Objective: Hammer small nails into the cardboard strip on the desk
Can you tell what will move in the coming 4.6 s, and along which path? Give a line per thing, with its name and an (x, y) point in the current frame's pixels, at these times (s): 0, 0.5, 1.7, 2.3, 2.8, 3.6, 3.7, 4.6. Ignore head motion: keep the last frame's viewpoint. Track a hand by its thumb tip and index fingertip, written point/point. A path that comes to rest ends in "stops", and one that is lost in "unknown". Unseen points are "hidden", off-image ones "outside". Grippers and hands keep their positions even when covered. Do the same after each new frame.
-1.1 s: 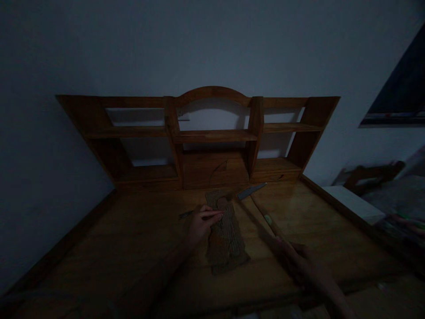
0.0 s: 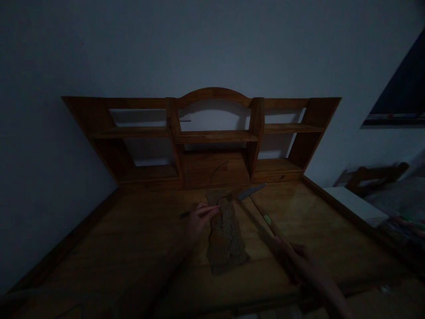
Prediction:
wooden-handled hammer: (267, 220) (268, 218) (267, 220) (284, 218) (274, 219) stops
left hand: (216, 210)/(218, 206) (217, 212)/(219, 208) (221, 217)/(222, 211) (221, 217)/(222, 211) (221, 217)/(222, 211) (220, 217)/(222, 212) (217, 213)/(219, 208) (189, 214)/(185, 211)

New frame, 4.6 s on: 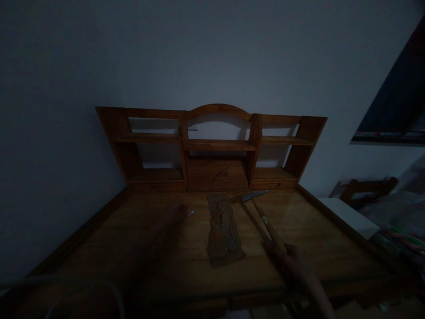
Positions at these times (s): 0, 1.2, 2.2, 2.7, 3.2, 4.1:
small metal nail: hidden (189, 212) (210, 211) (220, 224) (220, 228) (223, 229)
left hand: (191, 213)/(188, 211) (189, 212)/(185, 212) (211, 209)/(209, 210) (220, 224)/(219, 223) (221, 228)/(215, 230) (223, 228)/(218, 232)

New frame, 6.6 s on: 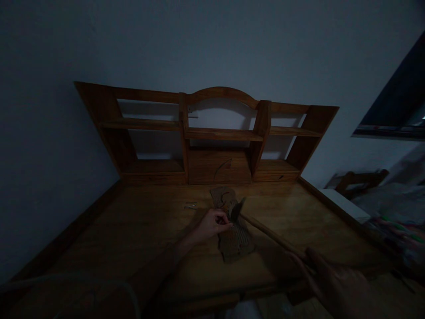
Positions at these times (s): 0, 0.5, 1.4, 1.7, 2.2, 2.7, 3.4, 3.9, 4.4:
wooden-handled hammer: (265, 231) (267, 229) (266, 232) (272, 226) (272, 228) (278, 227) (266, 233) (268, 234) (270, 232)
right hand: (299, 264)/(307, 260) (304, 266)/(309, 259) (301, 267)/(305, 257) (302, 264)/(310, 253) (310, 267)/(310, 258) (334, 277)/(304, 252) (298, 267)/(305, 264) (303, 269)/(303, 263) (299, 267)/(300, 261)

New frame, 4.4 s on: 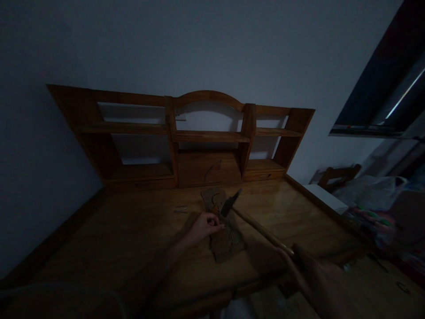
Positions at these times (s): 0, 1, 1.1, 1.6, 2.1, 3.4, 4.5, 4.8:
wooden-handled hammer: (258, 229) (272, 207) (273, 208) (272, 208) (271, 210) (263, 213) (277, 217) (271, 212)
small metal nail: (224, 226) (221, 218) (221, 218) (222, 220) (221, 218) (212, 205) stops
left hand: (225, 226)/(218, 228) (222, 216)/(214, 225) (222, 215)/(214, 225) (223, 218)/(214, 227) (222, 216)/(214, 227) (210, 204)/(210, 221) stops
right hand: (285, 259)/(286, 253) (279, 226)/(286, 244) (280, 226)/(286, 245) (279, 226)/(285, 245) (277, 229)/(282, 245) (274, 231)/(275, 240) (290, 241)/(288, 246) (282, 233)/(283, 243)

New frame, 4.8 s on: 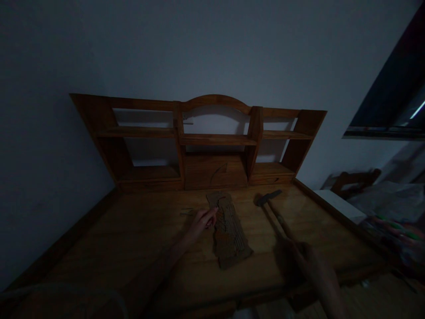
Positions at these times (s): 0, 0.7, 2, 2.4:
wooden-handled hammer: (279, 219) (285, 218) (271, 213) (271, 213)
left hand: (216, 208)/(215, 224) (217, 209)/(215, 225) (221, 212)/(223, 211) (221, 216)/(220, 224)
right hand: (291, 242)/(292, 252) (296, 242)/(298, 253) (281, 232)/(278, 242) (281, 233)/(281, 244)

